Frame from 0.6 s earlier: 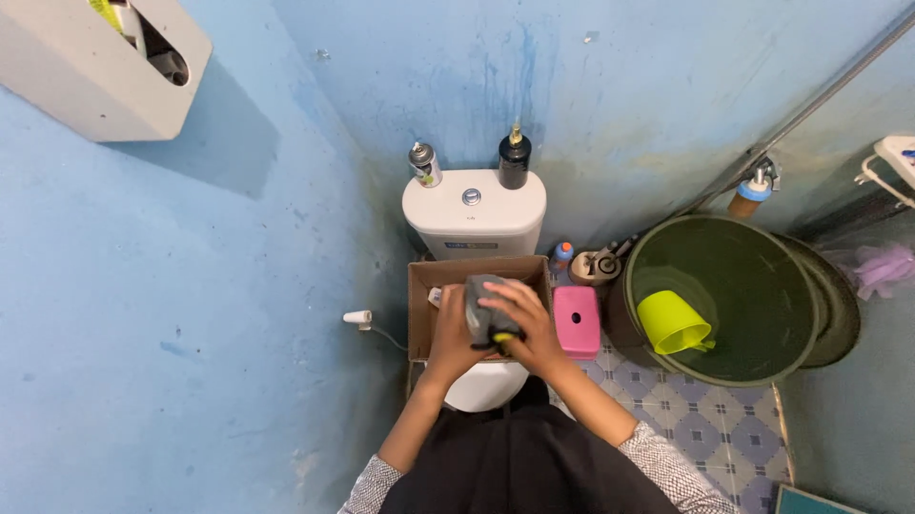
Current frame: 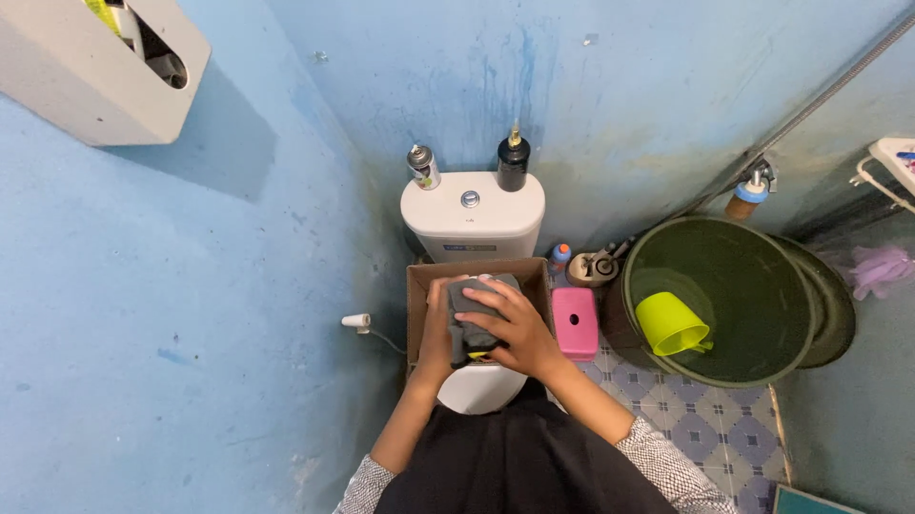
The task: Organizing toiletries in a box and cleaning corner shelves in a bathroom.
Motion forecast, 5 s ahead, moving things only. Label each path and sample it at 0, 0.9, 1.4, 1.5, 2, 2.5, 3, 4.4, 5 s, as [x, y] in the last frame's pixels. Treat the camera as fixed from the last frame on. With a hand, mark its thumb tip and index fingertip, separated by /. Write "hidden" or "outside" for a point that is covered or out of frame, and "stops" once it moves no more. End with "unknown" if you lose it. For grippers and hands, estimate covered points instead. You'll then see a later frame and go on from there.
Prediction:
gray and yellow cleaning cloth: [479, 316] [509, 292] [509, 294] [499, 296] [502, 299] [505, 303] [515, 311] [516, 296] [499, 319]
left hand: [486, 320]/[467, 280] [502, 326]/[466, 276] [498, 329]/[463, 274] [505, 332]/[473, 279] [510, 328]/[475, 275] [514, 334]/[477, 279] [505, 337]/[465, 282] [479, 316]/[470, 279] [475, 310]/[469, 279]
right hand: [482, 351]/[459, 317] [520, 308]/[505, 278] [523, 312]/[505, 283] [515, 312]/[497, 282] [517, 312]/[504, 285] [514, 315]/[506, 291] [522, 324]/[508, 300] [506, 325]/[513, 284] [488, 345]/[495, 307]

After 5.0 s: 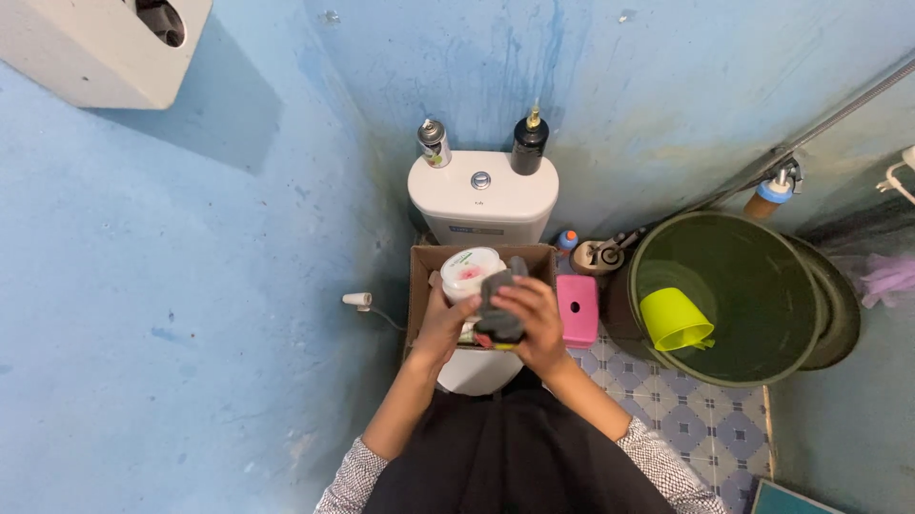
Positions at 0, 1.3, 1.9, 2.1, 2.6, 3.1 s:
gray and yellow cleaning cloth: [500, 307] [494, 306] [504, 302] [526, 288] [516, 295] [492, 297]
right hand: [487, 333]/[497, 295] [482, 341]/[494, 298] [488, 325]/[499, 291] [519, 298]/[516, 275] [512, 305]/[511, 276] [492, 328]/[491, 288]

